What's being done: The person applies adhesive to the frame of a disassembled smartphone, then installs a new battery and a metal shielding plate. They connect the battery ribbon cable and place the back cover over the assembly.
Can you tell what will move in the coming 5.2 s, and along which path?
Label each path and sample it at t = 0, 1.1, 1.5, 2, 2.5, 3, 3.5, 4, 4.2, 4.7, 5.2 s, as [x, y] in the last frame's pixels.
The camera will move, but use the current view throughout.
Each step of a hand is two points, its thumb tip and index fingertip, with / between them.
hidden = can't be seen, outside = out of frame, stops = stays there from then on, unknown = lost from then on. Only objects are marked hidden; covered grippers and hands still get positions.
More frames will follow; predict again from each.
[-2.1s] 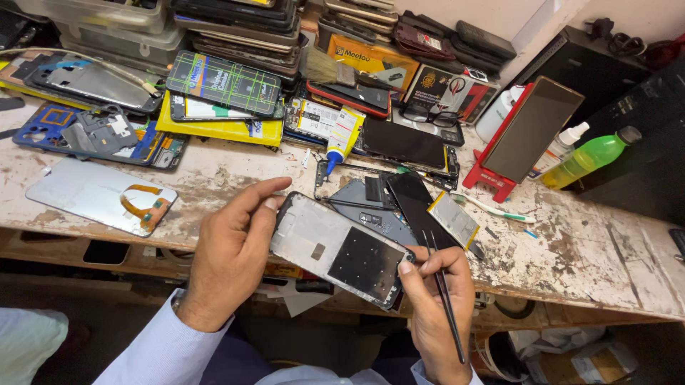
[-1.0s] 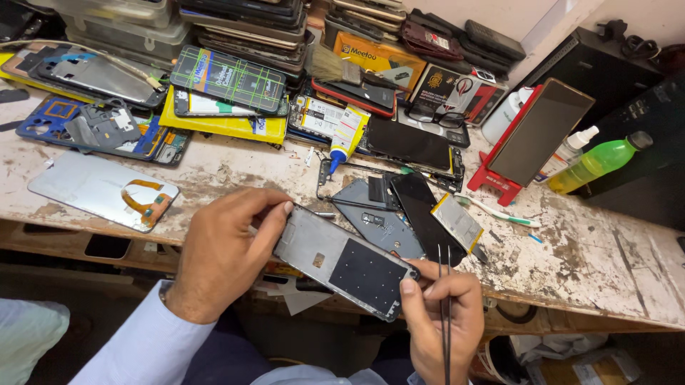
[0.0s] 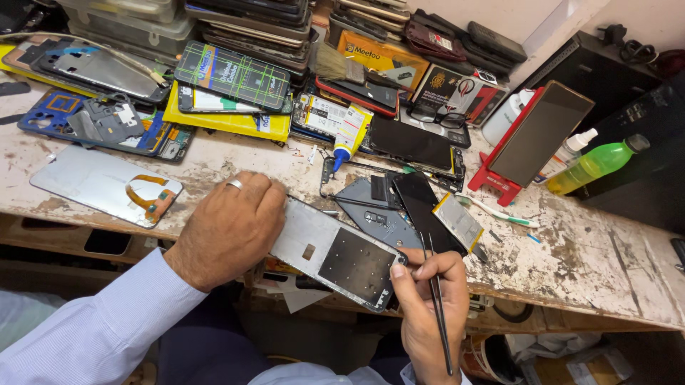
smartphone frame: [332, 255] [334, 247] [330, 252] [344, 246] [306, 248] [309, 295] [318, 321] [326, 307] [326, 295] [297, 272] [296, 272]
black tweezers: [437, 304] [442, 294] [433, 301] [444, 296] [410, 320] [424, 303] [408, 287] [431, 273] [435, 285] [419, 297] [412, 306]
left hand: [279, 212]/[275, 195] [268, 213]/[270, 199] [279, 202]/[271, 218] [270, 245]/[292, 202] [217, 228]/[264, 157] [263, 206]/[353, 213] [297, 225]/[379, 252] [300, 232]/[359, 247] [335, 302]/[325, 232] [317, 278]/[313, 224] [294, 282]/[322, 217]
right hand: [400, 269]/[421, 273] [406, 263]/[423, 263] [396, 270]/[415, 271] [409, 262]/[427, 263] [370, 286]/[389, 281] [388, 273]/[406, 272] [364, 260]/[378, 258] [387, 256]/[406, 250] [394, 260]/[409, 257] [381, 265]/[394, 260] [368, 278]/[384, 272]

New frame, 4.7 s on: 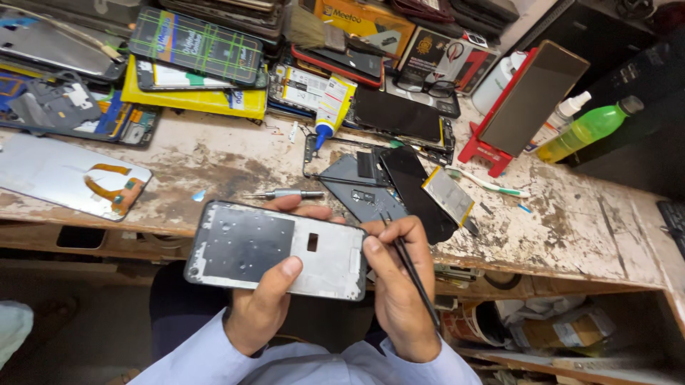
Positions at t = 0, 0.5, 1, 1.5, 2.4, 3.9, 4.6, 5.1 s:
smartphone frame: [280, 251] [280, 251] [267, 246] [275, 270] [248, 244] [260, 233] [289, 229] [290, 236]
black tweezers: [411, 274] [404, 281] [388, 293] [388, 279] [375, 235] hidden [328, 182] [328, 182]
yellow and white glue tube with blue nozzle: [333, 107] [333, 107] [333, 107] [333, 107] [333, 107] [410, 165] [378, 207] [385, 183]
left hand: [301, 257]/[297, 199] [274, 264]/[307, 191] [219, 243]/[280, 188] [200, 250]/[262, 180] [183, 209]/[243, 155] [225, 247]/[294, 169] [256, 236]/[297, 184] [282, 222]/[304, 179]
right hand: [371, 242]/[385, 236] [358, 254]/[375, 248] [340, 263]/[361, 257] [342, 251]/[357, 245] [356, 222]/[362, 216] [353, 178]/[384, 132] [387, 221]/[380, 177] [413, 193]/[411, 171]

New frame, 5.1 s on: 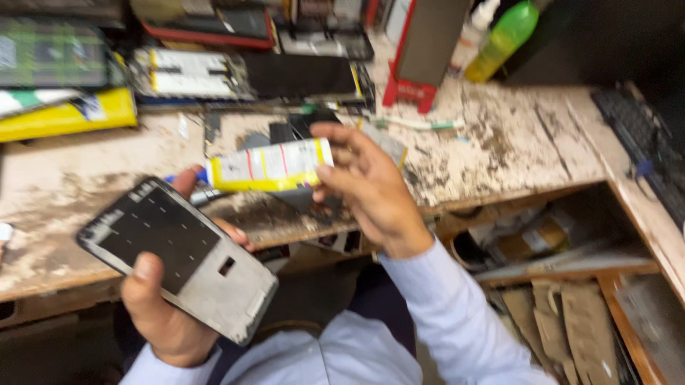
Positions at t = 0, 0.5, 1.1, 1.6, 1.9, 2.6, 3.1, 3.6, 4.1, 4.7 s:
smartphone frame: [182, 259] [239, 277] [242, 282] [210, 291] [178, 319] [267, 318] [281, 319] stops
yellow and white glue tube with blue nozzle: [265, 167] [321, 165] [333, 175] [383, 177] [396, 187] [376, 244] [320, 271] [318, 271] [317, 274] [316, 278]
left hand: [146, 255]/[192, 179] [223, 279]/[252, 194] [222, 279]/[259, 198] [170, 290]/[222, 201] [60, 322]/[185, 214] [185, 273]/[292, 250] [211, 273]/[296, 252] [205, 274]/[293, 254] [207, 274]/[296, 252] [208, 273]/[290, 246]
right hand: [326, 161]/[321, 134] [373, 137]/[362, 148] [339, 156]/[317, 178] [362, 156]/[342, 175] [383, 164]/[352, 179] [346, 222]/[323, 219] [280, 246]/[288, 262] [279, 246]/[289, 260] [275, 249]/[288, 269] [275, 252]/[283, 265]

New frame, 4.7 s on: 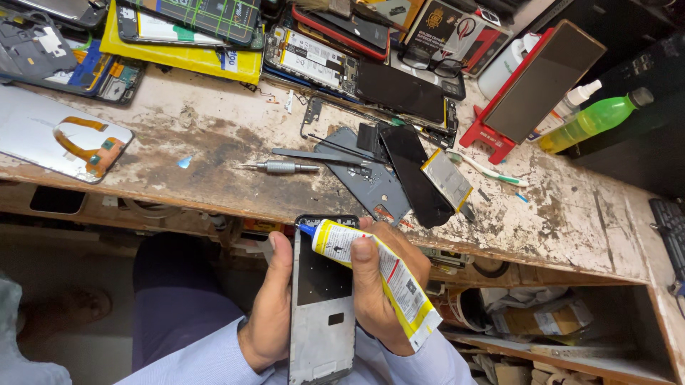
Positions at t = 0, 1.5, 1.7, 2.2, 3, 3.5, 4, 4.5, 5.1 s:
smartphone frame: [322, 301] [317, 294] [317, 295] [315, 292] [313, 290] [313, 287] [312, 282] [311, 279] [309, 273]
yellow and white glue tube with blue nozzle: [383, 273] [378, 284] [376, 286] [370, 290] [366, 299] [366, 303] [364, 312] [363, 318] [362, 324]
left hand: [276, 237]/[351, 239] [267, 220]/[358, 216] [267, 221]/[354, 215] [265, 218]/[353, 212] [264, 217]/[349, 211] [264, 215]/[348, 210] [264, 211]/[346, 207] [259, 210]/[344, 207] [256, 200]/[346, 199]
right hand: [361, 236]/[354, 251] [356, 248]/[348, 266] [354, 250]/[350, 270] [348, 257]/[344, 272] [345, 264]/[341, 275] [341, 270]/[343, 282] [336, 279]/[341, 291] [334, 286]/[338, 295] [330, 293]/[338, 297]

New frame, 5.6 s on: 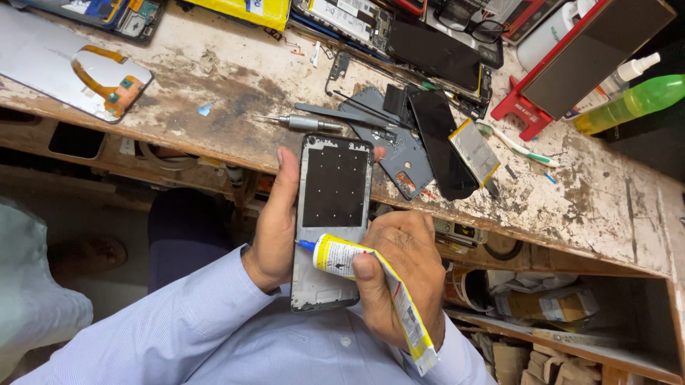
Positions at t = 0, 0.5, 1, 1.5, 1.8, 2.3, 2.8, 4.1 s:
smartphone frame: [332, 224] [330, 218] [327, 212] [322, 205] [320, 201] [318, 197] [314, 190] [268, 156]
yellow and white glue tube with blue nozzle: [384, 282] [383, 287] [379, 292] [374, 297] [372, 299] [374, 298] [372, 302] [395, 305]
left hand: [281, 143]/[373, 149] [276, 141]/[372, 146] [268, 136]/[369, 140] [258, 130]/[364, 133] [255, 127]/[361, 128] [249, 123]/[359, 123] [241, 116]/[356, 111] [151, 181]/[285, 57]
right hand: [354, 250]/[360, 257] [349, 255]/[356, 259] [343, 262]/[353, 266] [340, 270]/[349, 275] [338, 272]/[346, 277] [339, 271]/[350, 277] [339, 275]/[345, 279] [366, 272]/[366, 279]

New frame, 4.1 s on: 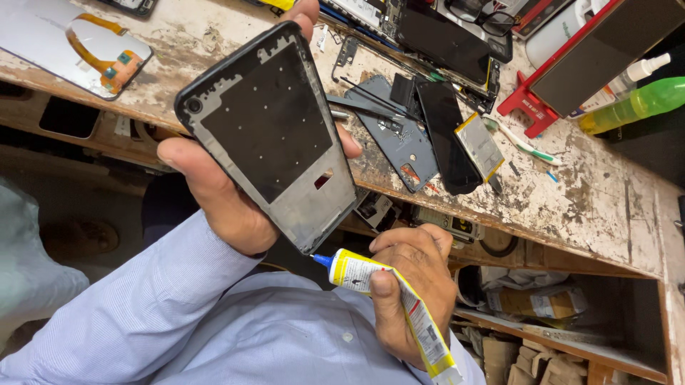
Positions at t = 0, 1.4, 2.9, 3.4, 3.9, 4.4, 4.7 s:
smartphone frame: [276, 139] [279, 140] [277, 144] [274, 138] [334, 219] [335, 227] [336, 228]
yellow and white glue tube with blue nozzle: [398, 299] [405, 286] [424, 262] [420, 265] [493, 236] [452, 222] [444, 220]
left hand: [152, 159]/[297, 35] [160, 159]/[295, 36] [166, 151]/[296, 33] [159, 143]/[294, 20] [266, 138]/[376, 137] [280, 154]/[374, 190] [281, 157]/[372, 201]
right hand: [371, 265]/[369, 271] [385, 248]/[385, 256] [410, 224]/[406, 238] [403, 227]/[401, 239] [474, 197]/[458, 183] [428, 180]/[426, 180] [423, 179]/[420, 176]

